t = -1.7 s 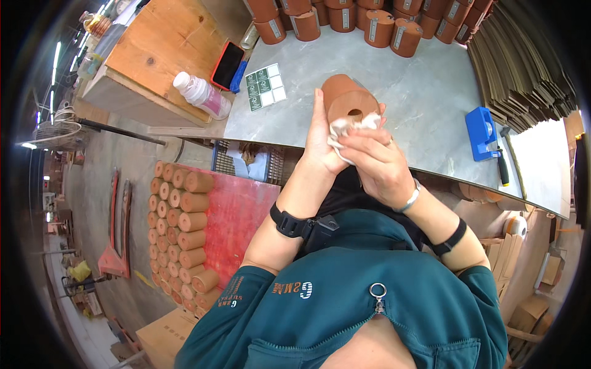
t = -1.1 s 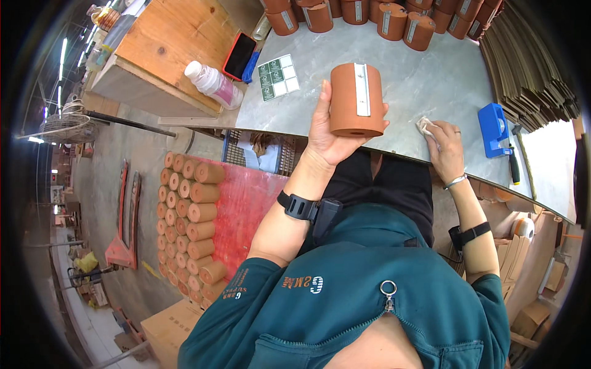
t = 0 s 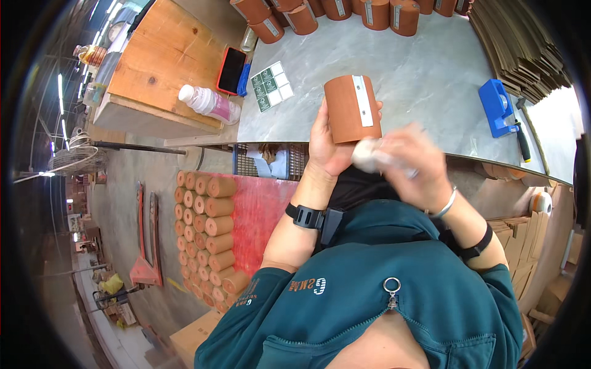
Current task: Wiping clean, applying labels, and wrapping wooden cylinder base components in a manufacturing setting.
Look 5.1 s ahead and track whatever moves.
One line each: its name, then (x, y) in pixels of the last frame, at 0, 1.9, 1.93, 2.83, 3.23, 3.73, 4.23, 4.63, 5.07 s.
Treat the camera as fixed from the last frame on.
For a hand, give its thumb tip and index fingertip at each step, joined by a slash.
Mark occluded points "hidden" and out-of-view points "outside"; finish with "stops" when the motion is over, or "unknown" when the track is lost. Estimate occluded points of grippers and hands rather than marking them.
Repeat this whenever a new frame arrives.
brown wooden cylinder with metal strips: (352, 109) (391, 93) (393, 93) (383, 93) stops
white wiping cloth: (374, 156) (459, 102) stops
sheet of green labels: (272, 87) (272, 87) (272, 87) (326, 132) (346, 206) (335, 142) (334, 149) (333, 162) (331, 159)
left hand: (321, 97)/(363, 89) (304, 104)/(272, 87) (311, 114)/(279, 94) (327, 158)/(328, 147) (333, 190)/(340, 193) (298, 148)/(311, 112) (341, 143)/(339, 121) (343, 149)/(343, 138) (341, 148)/(340, 141)
right hand: (387, 164)/(379, 148) (378, 107)/(394, 76) (383, 110)/(399, 79) (378, 103)/(376, 70) (349, 164)/(349, 158) (366, 107)/(376, 123) (358, 123)/(361, 115) (357, 139)/(352, 128) (355, 136)/(354, 132)

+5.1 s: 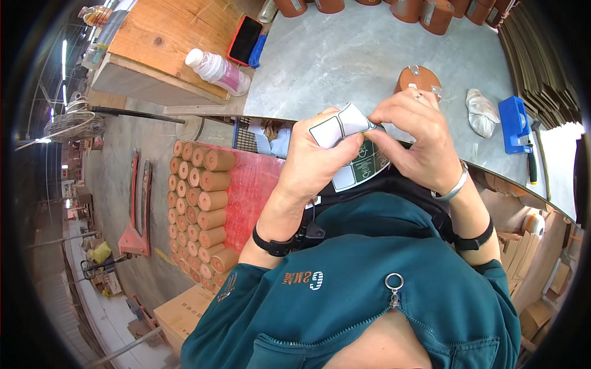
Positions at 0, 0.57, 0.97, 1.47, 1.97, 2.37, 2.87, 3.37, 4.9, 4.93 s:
brown wooden cylinder with metal strips: (417, 83) (417, 83) (417, 83) (417, 83) (417, 83) (424, 98) (423, 108) (421, 106) (362, 119) (358, 121)
sheet of green labels: (351, 148) (299, 77) (293, 66) stops
green label sticker: (371, 126) (412, 71) (397, 82) (376, 98) (451, 122) (457, 126) (427, 110) (423, 109) (343, 114) (340, 117)
left hand: (362, 138)/(362, 130) (300, 69)/(297, 56) (361, 79)/(355, 88) (370, 94)/(373, 104) (398, 126)/(381, 87) (425, 91)/(419, 79) (392, 80)/(419, 86) (391, 80)/(417, 88) (341, 119)/(359, 105) (336, 121)/(355, 107)
right hand: (380, 128)/(380, 123) (429, 80)/(428, 81) (411, 91)/(414, 87) (392, 114)/(400, 102) (454, 118)/(456, 124) (462, 121)/(461, 127) (435, 104)/(434, 112) (430, 103)/(433, 113) unknown

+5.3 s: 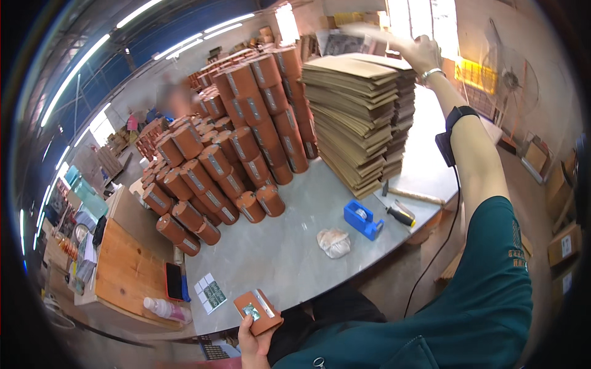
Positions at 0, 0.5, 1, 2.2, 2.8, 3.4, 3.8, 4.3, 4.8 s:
brown wooden cylinder with metal strips: (258, 312) (268, 296) (255, 290) (268, 275) (279, 274) (279, 272) (284, 270) (290, 276) (286, 262)
green label sticker: (251, 312) (263, 297) hidden hidden hidden hidden hidden hidden hidden
brown cardboard wrapping strip: (377, 35) (270, 265) (281, 281) (262, 268) (274, 266) (273, 265) (276, 262) (283, 265) (288, 257)
left hand: (248, 315)/(260, 301) (257, 299)/(266, 282) (272, 297)/(249, 272) (273, 263)/(272, 259) (265, 263)/(277, 258) (281, 264)/(276, 260) (276, 262)/(278, 258) (282, 261)/(284, 260) (261, 254)/(267, 255)
right hand: (391, 45)/(419, 42) (302, 311)/(305, 280) (320, 299)/(305, 292) (288, 272)/(284, 269) (289, 252)/(286, 248) (278, 253)/(279, 247) (284, 244)/(283, 243) (284, 253)/(285, 243) (285, 267)/(279, 246)

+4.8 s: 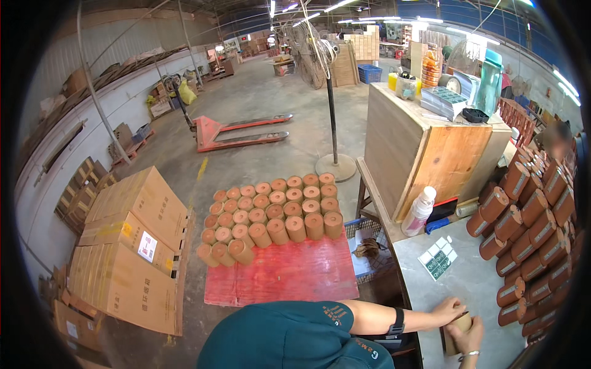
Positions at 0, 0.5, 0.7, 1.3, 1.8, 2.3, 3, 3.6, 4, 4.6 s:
brown wooden cylinder with metal strips: (457, 334) (458, 332) (452, 338) (451, 335) (463, 335) (452, 331) (452, 341) (443, 343) (443, 338) (441, 339)
brown cardboard wrapping strip: (457, 332) (458, 332) (452, 338) (451, 335) (457, 337) (443, 337) (451, 337) (443, 343) (443, 338) (441, 339)
left hand: (466, 305)/(461, 307) (463, 332)/(454, 330) (457, 340)/(453, 333) (454, 342)/(455, 329) (450, 351)/(467, 321) (441, 349)/(458, 321) (437, 346)/(464, 325) (421, 352)/(454, 338) (457, 317)/(448, 318) (452, 323)/(444, 321)
right hand: (450, 330)/(470, 323) (474, 313)/(463, 323) (479, 321)/(460, 321) (478, 327)/(462, 320) (448, 338)/(471, 331) (434, 337)/(460, 331) (440, 345)/(471, 338) (443, 347)/(454, 351) (442, 348)/(447, 357) (440, 351)/(445, 356)

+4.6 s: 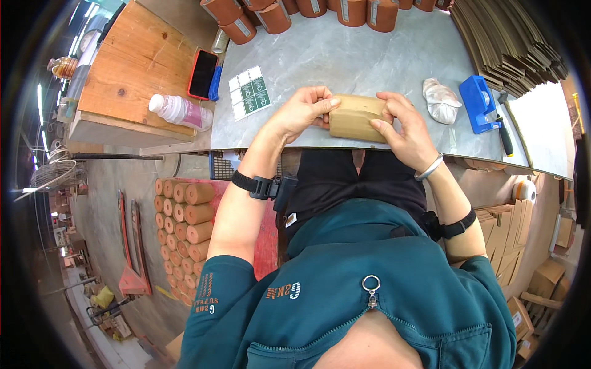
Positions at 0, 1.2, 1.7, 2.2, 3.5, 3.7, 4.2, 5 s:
brown wooden cylinder with metal strips: (358, 118) (351, 114) (360, 102) (358, 101) (477, 89) (475, 88) (478, 98) (435, 127)
brown cardboard wrapping strip: (358, 118) (351, 114) (359, 122) (354, 119) (477, 89) (475, 88) (478, 98) (435, 127)
left hand: (341, 99)/(335, 107) (355, 111)/(353, 102) (373, 130)/(351, 90) (369, 132)/(353, 95) (484, 100)/(477, 83) (482, 99)/(475, 80) (482, 116)/(475, 85) (440, 149)/(434, 94)
right hand: (376, 124)/(389, 119) (361, 127)/(373, 103) (376, 140)/(382, 98) (364, 127)/(373, 93) (494, 120)/(487, 127) (483, 134)/(478, 142) (496, 121)/(495, 128) (434, 135)/(456, 95)

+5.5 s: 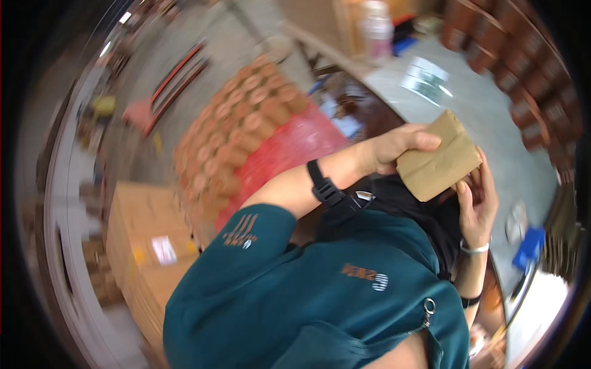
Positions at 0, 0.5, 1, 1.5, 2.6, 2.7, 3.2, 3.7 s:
brown wooden cylinder with metal strips: (439, 157) (269, 171) (242, 181) hidden hidden hidden hidden hidden
brown wooden cylinder with metal strips: (525, 111) (525, 111) (525, 111) (525, 111) (484, 164) stops
white wiping cloth: (516, 223) (516, 223) (516, 223) (523, 219) (514, 207) (525, 177) (511, 188) (526, 160)
brown cardboard wrapping strip: (439, 157) (266, 163) (247, 182) hidden hidden hidden hidden hidden
left hand: (436, 149)/(452, 140) (256, 164)/(273, 161) (236, 190)/(239, 181) (363, 111)/(375, 118) (471, 186)/(483, 148) (469, 190)/(479, 148) (475, 190)/(484, 151) (474, 189)/(484, 152)
right hand: (452, 184)/(475, 147) (442, 178)/(444, 158) (461, 174)/(465, 158) (501, 209)/(512, 203) (501, 210)/(506, 204) (507, 185)/(513, 179) (493, 200)/(499, 189) (501, 171)/(506, 161)

